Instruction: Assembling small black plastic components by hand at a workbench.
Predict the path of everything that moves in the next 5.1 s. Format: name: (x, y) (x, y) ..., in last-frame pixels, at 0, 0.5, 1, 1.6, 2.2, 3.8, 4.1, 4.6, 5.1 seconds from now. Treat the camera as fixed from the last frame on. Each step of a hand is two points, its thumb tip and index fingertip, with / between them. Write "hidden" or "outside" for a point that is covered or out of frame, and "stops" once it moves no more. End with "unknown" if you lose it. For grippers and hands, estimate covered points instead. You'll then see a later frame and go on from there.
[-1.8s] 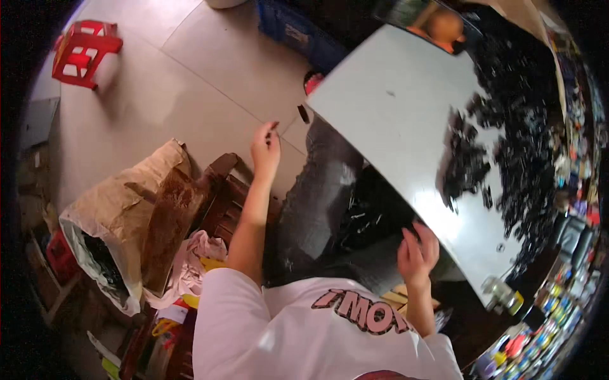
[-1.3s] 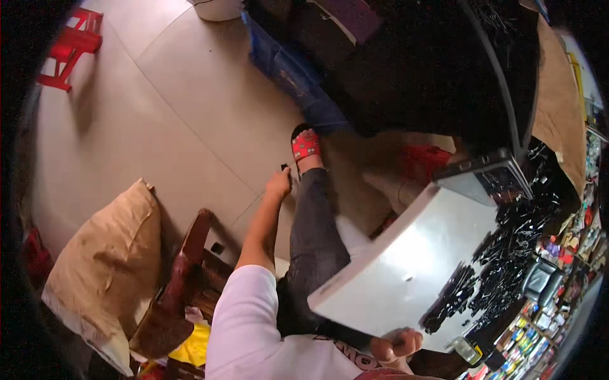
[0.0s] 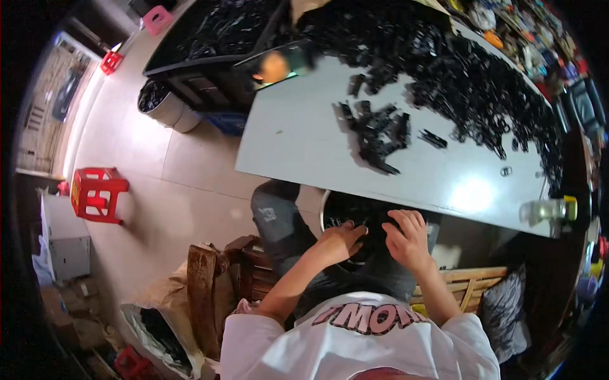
long black forked plastic piece: (433, 140) (433, 140) (437, 147) (444, 166) (436, 163) (455, 165) stops
long black forked plastic piece: hidden hidden hidden hidden hidden (361, 158) (361, 158) (362, 150) (353, 136)
small black plastic cover: hidden hidden hidden hidden (455, 138) (455, 138) (456, 136) (472, 167) (476, 175)
left hand: (359, 244)/(360, 233) (385, 172)/(396, 140) (370, 159)/(376, 135) (364, 160)/(374, 143) (418, 166)/(427, 145) (416, 189)/(428, 180) (411, 196)/(426, 188) (374, 156)/(365, 136) (360, 149)/(354, 130)
right hand: (391, 234)/(387, 224) (441, 193)/(441, 185) (430, 154)/(437, 138) (458, 135)/(465, 134) (449, 173)/(451, 168) (471, 176)/(461, 155) (461, 144)/(456, 130) (478, 163)/(478, 178) (469, 173)/(476, 166)

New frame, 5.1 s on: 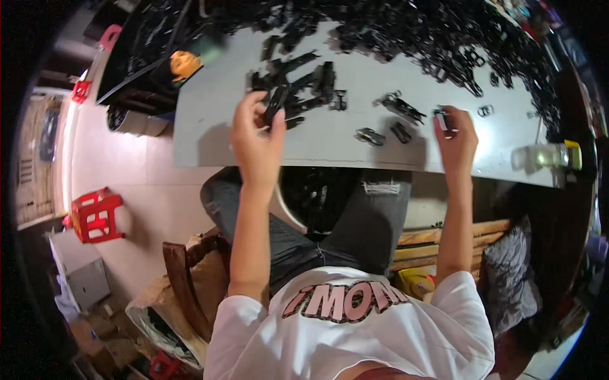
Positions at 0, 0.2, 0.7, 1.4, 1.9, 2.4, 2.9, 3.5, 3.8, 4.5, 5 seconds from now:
long black forked plastic piece: (275, 103) (317, 139) (336, 156) (348, 172) hidden hidden hidden hidden hidden hidden hidden
small black plastic cover: (442, 119) (393, 139) (368, 149) (358, 171) hidden hidden hidden hidden hidden hidden hidden
small black plastic cover: (485, 111) (485, 111) (485, 111) (485, 111) (485, 111) (485, 111) (485, 111) (467, 113) (460, 117) (419, 134) (403, 139)
long black forked plastic piece: (290, 123) (290, 123) (290, 123) (290, 123) (290, 123) (290, 123) (290, 123) (290, 123) (290, 125) (328, 141) (329, 144)
left hand: (281, 116)/(267, 97) (315, 146)/(309, 131) (333, 162)/(332, 145) (345, 172)/(352, 152) (338, 228)/(346, 203) (317, 199)/(320, 175) (312, 198)/(316, 178) (299, 165)/(303, 153) (283, 136)/(279, 122) (319, 143)/(320, 135) (324, 140)/(326, 136)
right hand: (436, 118)/(445, 109) (386, 140)/(394, 127) (368, 157)/(365, 139) (358, 185)/(368, 178) (359, 215)/(358, 204) (353, 220)/(350, 211) (467, 115)/(465, 104) (458, 125)/(460, 123) (455, 119)/(463, 112) (416, 138)/(422, 123) (403, 141)/(410, 128)

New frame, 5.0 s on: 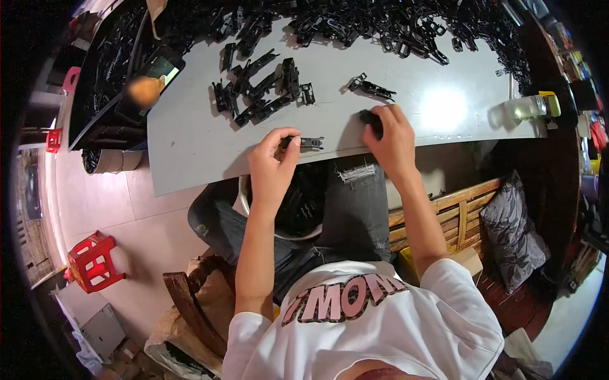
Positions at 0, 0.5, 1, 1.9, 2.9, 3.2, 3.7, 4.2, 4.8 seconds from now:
small black plastic cover: (374, 122) (320, 139) (324, 151) (309, 166) hidden hidden hidden hidden hidden
long black forked plastic piece: (302, 142) (311, 139) (313, 150) (301, 166) hidden hidden hidden hidden hidden
small black slotted frame: (357, 82) (357, 82) (357, 82) (357, 82) (354, 126) (339, 132) (357, 115) stops
long black forked plastic piece: hidden (269, 110) (269, 110) (269, 110) (282, 114) (284, 129) (303, 133) (285, 121) (286, 126)
small black plastic cover: hidden hidden hidden hidden hidden hidden hidden (412, 58) (410, 88)
left hand: (296, 139)/(297, 134) (304, 139)/(305, 130) (306, 151)/(302, 125) (295, 168)/(299, 156) (277, 126)/(271, 113) (280, 139)/(276, 126) (302, 141)/(299, 129) (289, 129)/(281, 113) (347, 121)/(341, 117)
right hand: (375, 123)/(379, 108) (328, 148)/(318, 129) (323, 159)/(317, 133) (321, 161)/(327, 159) (364, 119)/(364, 114) (352, 136)/(341, 127) (414, 64)/(404, 51) (406, 62)/(412, 51) (407, 90)/(410, 76)

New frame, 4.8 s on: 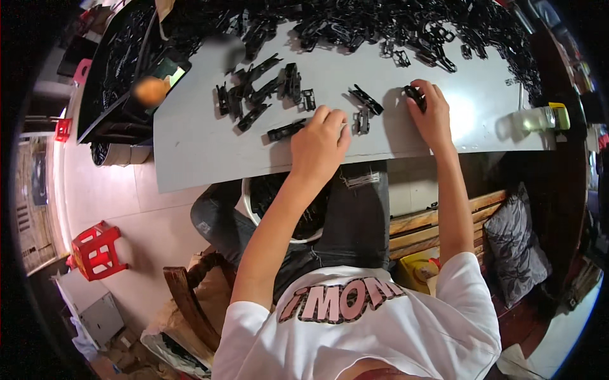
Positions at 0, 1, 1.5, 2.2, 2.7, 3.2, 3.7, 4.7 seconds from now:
long black forked plastic piece: (287, 130) (294, 131) (311, 141) (305, 144) (308, 149) (307, 181) (251, 167) hidden
small black plastic cover: (415, 95) (418, 114) (387, 135) (326, 144) (319, 147) (318, 181) hidden hidden
long black forked plastic piece: (252, 117) (252, 117) (252, 117) (252, 117) (252, 117) (252, 117) (252, 117) (274, 148)
left hand: (349, 128)/(342, 123) (285, 141)/(281, 128) (298, 137)/(299, 135) (305, 138)/(303, 133) (314, 150)/(304, 129) (299, 181)/(304, 171) (252, 151)/(251, 156) (270, 136)/(268, 139)
right hand: (412, 97)/(415, 83) (415, 120)/(420, 95) (388, 137)/(390, 122) (331, 153)/(323, 133) (324, 154)/(321, 135) (312, 192)/(321, 184) (335, 104)/(325, 97) (388, 65)/(389, 68)

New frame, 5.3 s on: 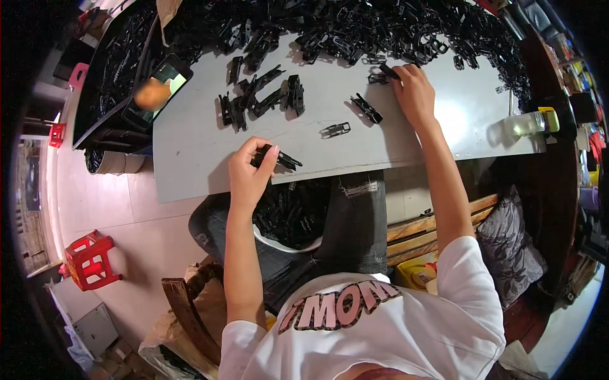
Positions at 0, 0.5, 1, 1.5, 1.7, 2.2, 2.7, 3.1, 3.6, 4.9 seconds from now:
long black forked plastic piece: (280, 159) (282, 158) (282, 158) (283, 159) (283, 159) (283, 158) (283, 155) (285, 173) (291, 214) hidden
small black plastic cover: (389, 72) (381, 81) (358, 103) (342, 125) (344, 128) (341, 133) (300, 155) (303, 172) (303, 215) hidden
left hand: (277, 147)/(273, 152) (279, 146)/(274, 151) (277, 147)/(275, 152) (279, 146)/(275, 153) (280, 146)/(275, 152) (279, 146)/(274, 150) (281, 144)/(280, 139) (288, 167)/(286, 150) (290, 211)/(290, 192) (283, 119)/(278, 107)
right hand: (396, 79)/(395, 69) (401, 79)/(381, 69) (366, 112)/(356, 101) (352, 123)/(344, 116) (352, 132)/(342, 119) (347, 140)/(339, 124) (306, 165)/(295, 145) (304, 185)/(300, 159) (305, 225)/(318, 218) (414, 80)/(417, 73)

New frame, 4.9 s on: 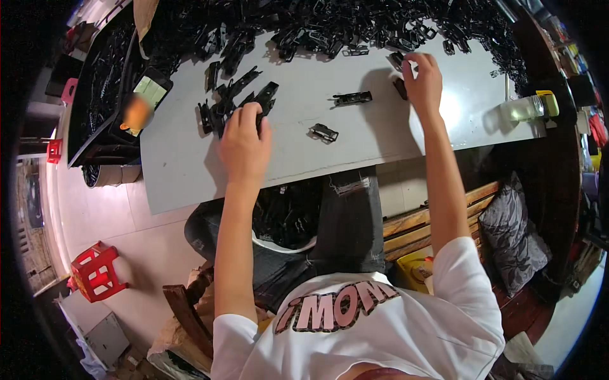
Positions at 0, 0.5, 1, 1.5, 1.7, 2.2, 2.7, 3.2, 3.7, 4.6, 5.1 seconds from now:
long black forked plastic piece: (261, 114) (271, 141) (289, 151) (288, 152) (282, 152) (273, 166) hidden hidden hidden hidden hidden
small black plastic cover: (398, 62) (371, 135) (331, 131) (298, 151) (294, 154) (278, 170) hidden hidden hidden hidden hidden
small black slotted frame: (356, 50) (356, 50) (356, 50) (356, 50) (356, 50) (356, 50) (323, 87) (317, 102) stops
long black forked plastic piece: hidden (264, 99) (264, 99) (264, 99) (264, 99) (264, 99) (267, 94) (257, 111) (274, 144) (278, 144) (280, 143)
small black plastic cover: hidden hidden hidden hidden hidden hidden hidden (401, 47) (406, 51) (328, 97) (325, 96)
left hand: (264, 121)/(257, 110) (265, 146)/(263, 133) (283, 162)/(283, 145) (285, 159)/(285, 140) (288, 153)/(283, 136) (273, 153)/(273, 152) (270, 107)/(265, 87) (264, 110)/(257, 86) (279, 141)/(270, 126) (285, 145)/(276, 127) (283, 143)/(277, 126)
right hand: (400, 68)/(402, 61) (374, 142)/(375, 128) (334, 137)/(337, 123) (309, 160)/(299, 143) (299, 164)/(294, 146) (341, 68)/(348, 66) (334, 84)/(329, 81) (397, 45)/(404, 43) (400, 50)/(404, 41) (326, 106)/(320, 85) (324, 103)/(323, 88)

